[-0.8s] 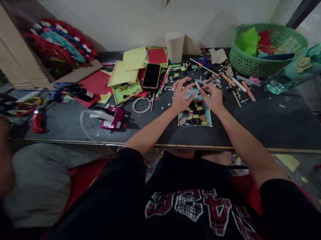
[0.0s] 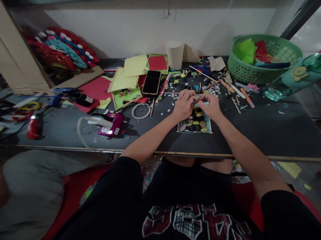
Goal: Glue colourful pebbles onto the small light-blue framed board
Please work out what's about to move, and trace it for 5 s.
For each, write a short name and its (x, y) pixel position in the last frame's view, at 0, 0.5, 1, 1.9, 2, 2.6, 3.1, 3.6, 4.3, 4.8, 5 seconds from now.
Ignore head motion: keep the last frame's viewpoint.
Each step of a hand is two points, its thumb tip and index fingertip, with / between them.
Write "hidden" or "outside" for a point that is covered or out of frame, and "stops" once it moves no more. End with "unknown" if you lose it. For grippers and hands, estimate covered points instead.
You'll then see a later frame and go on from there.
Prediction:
white tape roll: (199, 97) (200, 97) (207, 95) stops
left hand: (194, 101)/(195, 102) (194, 100)/(193, 100) (190, 95)/(192, 96) (182, 91)/(183, 84) (175, 87)/(175, 82) (177, 91)/(181, 85) (181, 88)/(181, 86) (187, 103)/(190, 101) (186, 103)/(191, 102) (182, 103)/(193, 102) (183, 104)/(193, 103)
right hand: (199, 102)/(200, 103) (198, 99)/(198, 102) (203, 95)/(202, 94) (200, 96)/(200, 97) (202, 95)/(202, 97) stops

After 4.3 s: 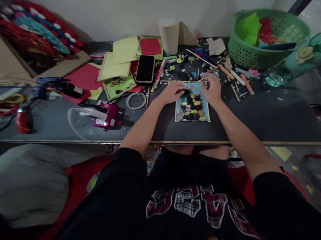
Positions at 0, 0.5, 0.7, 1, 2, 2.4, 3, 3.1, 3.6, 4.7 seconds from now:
white tape roll: (206, 83) (206, 84) (205, 84) (206, 84) (208, 80) (212, 79) stops
dark grey-brown pebble: (185, 89) (186, 90) (186, 89) (186, 88) (184, 84) (187, 86) (190, 86) (190, 86) (189, 87) (192, 88)
left hand: (183, 91)/(189, 90) (179, 92)/(191, 91) (180, 93)/(191, 92) (182, 91)/(191, 90) (182, 77)/(186, 86) (185, 80)/(191, 88) (188, 85)/(192, 89) (188, 85)/(192, 90) (187, 81)/(186, 93) (193, 88)/(188, 97)
right hand: (201, 84)/(200, 83) (202, 85)/(200, 84) (201, 85)/(200, 84) (201, 85)/(200, 84) (198, 82)/(199, 84) (191, 89)/(192, 81) (190, 89)/(190, 75) (189, 90)/(189, 76) (189, 88)/(195, 71) (189, 92)/(190, 86)

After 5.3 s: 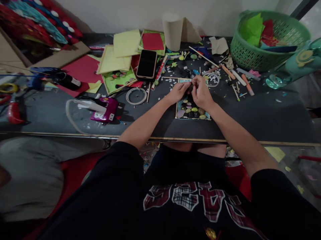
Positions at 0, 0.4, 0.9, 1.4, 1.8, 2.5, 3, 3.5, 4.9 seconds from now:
left hand: (190, 81)/(189, 92) (191, 82)/(194, 87) (191, 83)/(194, 87) (193, 84)/(195, 89) (195, 86)/(195, 83) (193, 88)/(195, 82) (196, 86)/(194, 86) (195, 86)/(196, 86) (190, 90)/(193, 87)
right hand: (192, 87)/(189, 80) (192, 86)/(197, 72) (193, 85)/(193, 76) (193, 85)/(191, 81) (197, 83)/(197, 76) (194, 85)/(200, 73) (193, 86)/(194, 77) (194, 85)/(195, 79) (195, 86)/(196, 81)

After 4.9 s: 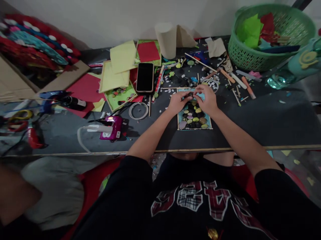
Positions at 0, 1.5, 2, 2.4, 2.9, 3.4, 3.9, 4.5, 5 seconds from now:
dark grey-brown pebble: (192, 95) (187, 91) (190, 91) (191, 88) (190, 90) stops
left hand: (190, 97)/(193, 93) (187, 91)/(190, 88) (190, 93)/(191, 89) (192, 92)/(192, 88) (192, 92)/(192, 89) (191, 96)/(193, 91) stops
right hand: (194, 95)/(195, 89) (194, 95)/(194, 84) (192, 93)/(193, 81) (191, 93)/(193, 83) (190, 94)/(194, 81) (191, 95)/(191, 86) stops

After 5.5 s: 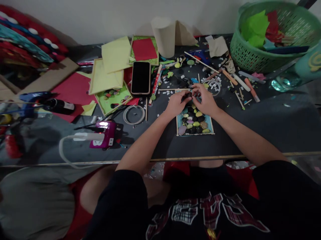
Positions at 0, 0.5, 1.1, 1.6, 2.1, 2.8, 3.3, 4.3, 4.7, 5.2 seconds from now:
dark grey-brown pebble: (190, 95) (188, 93) (188, 93) (184, 97) (185, 99) (186, 99) (186, 98) (185, 101) stops
left hand: (189, 98)/(190, 95) (188, 98)/(191, 94) (189, 97)/(191, 91) (184, 101)/(184, 98) (188, 102)/(186, 99) (189, 103)/(183, 99) (191, 101)/(183, 100) (149, 79)/(137, 73) (156, 67)/(148, 79) (180, 92)/(180, 86)
right hand: (194, 98)/(189, 87) (191, 98)/(189, 86) (188, 97)/(189, 85) (185, 101)/(186, 92) (187, 101)/(189, 91) (190, 100)/(193, 94) (187, 101)/(188, 92) (190, 97)/(189, 94) stops

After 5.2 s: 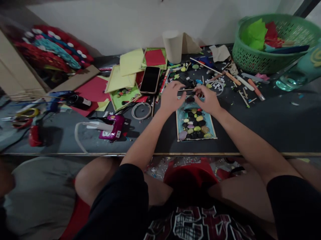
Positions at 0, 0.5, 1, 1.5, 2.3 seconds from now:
left hand: (185, 92)/(185, 86) (189, 103)/(190, 99) stops
right hand: (195, 97)/(194, 92) (195, 102)/(192, 90) (195, 99)/(188, 88) (194, 100)/(188, 92) (217, 88)/(215, 79)

